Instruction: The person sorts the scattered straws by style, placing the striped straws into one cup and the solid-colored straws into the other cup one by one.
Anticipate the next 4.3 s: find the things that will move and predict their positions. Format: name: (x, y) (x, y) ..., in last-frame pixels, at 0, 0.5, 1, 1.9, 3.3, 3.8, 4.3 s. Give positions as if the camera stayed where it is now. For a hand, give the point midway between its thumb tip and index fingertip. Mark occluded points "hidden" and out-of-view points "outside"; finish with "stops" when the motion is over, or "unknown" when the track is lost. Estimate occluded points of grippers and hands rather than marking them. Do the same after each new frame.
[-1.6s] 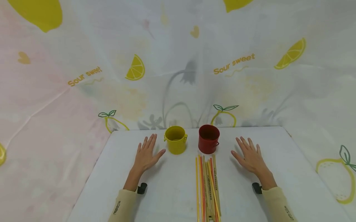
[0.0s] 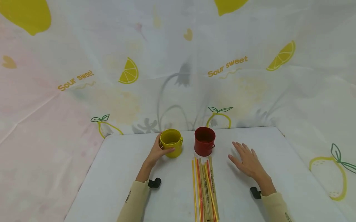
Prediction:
brown paper-wrapped straw: (215, 187) (215, 187) (215, 187) (214, 186) (228, 162) (219, 138) (205, 123)
right hand: (229, 150) (224, 152) (213, 162) (210, 172) (226, 146) (221, 131) (207, 119)

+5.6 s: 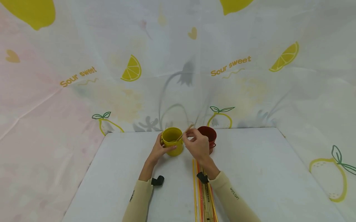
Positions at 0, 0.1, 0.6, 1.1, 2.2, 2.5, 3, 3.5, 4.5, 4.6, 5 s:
brown paper-wrapped straw: (205, 189) (205, 189) (205, 189) (205, 189) (205, 189) (205, 189) (205, 189) (206, 189) (207, 184) (207, 182) (208, 173)
right hand: (182, 134) (181, 135) (177, 139) (175, 142) (193, 158) (198, 166) (201, 176) (199, 178) (202, 176) (202, 174) (203, 168)

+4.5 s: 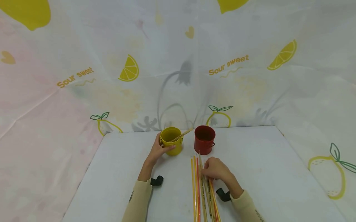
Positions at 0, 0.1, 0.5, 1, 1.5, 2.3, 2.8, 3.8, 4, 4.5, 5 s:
brown paper-wrapped straw: (206, 183) (206, 181) (207, 172) (205, 156) (203, 141) (198, 128) (190, 129) (181, 137) stops
right hand: (201, 175) (201, 173) (202, 167) (202, 153) (200, 142) (194, 129) (187, 130) (177, 141) (175, 140) (178, 140) (184, 149)

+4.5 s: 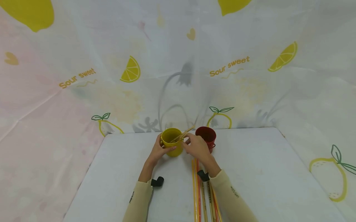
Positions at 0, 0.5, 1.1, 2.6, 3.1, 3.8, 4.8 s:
brown paper-wrapped straw: (210, 197) (210, 197) (210, 197) (210, 197) (209, 196) (210, 195) (210, 176)
right hand: (179, 141) (185, 150) (192, 160) (202, 174) (202, 176) (204, 176) (205, 157)

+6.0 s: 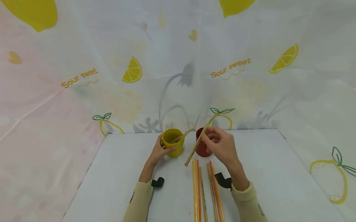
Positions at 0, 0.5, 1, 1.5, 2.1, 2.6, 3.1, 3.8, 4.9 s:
brown paper-wrapped straw: (197, 143) (195, 135) (188, 133) (185, 135) (182, 138) stops
right hand: (199, 136) (198, 133) (192, 133) (185, 139) (180, 144) (177, 144) (181, 149) (191, 162) (203, 177)

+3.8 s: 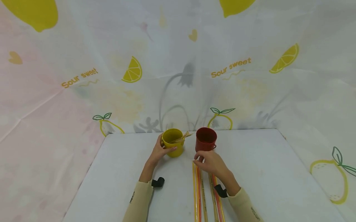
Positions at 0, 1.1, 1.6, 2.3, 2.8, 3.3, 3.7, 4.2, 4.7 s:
brown paper-wrapped straw: (212, 194) (212, 194) (213, 194) (212, 194) (212, 189) (209, 176) (208, 167) (201, 153) (193, 137)
right hand: (192, 162) (203, 177) (205, 177) (205, 178) (205, 171) (205, 160) (206, 152) (201, 140) (193, 133)

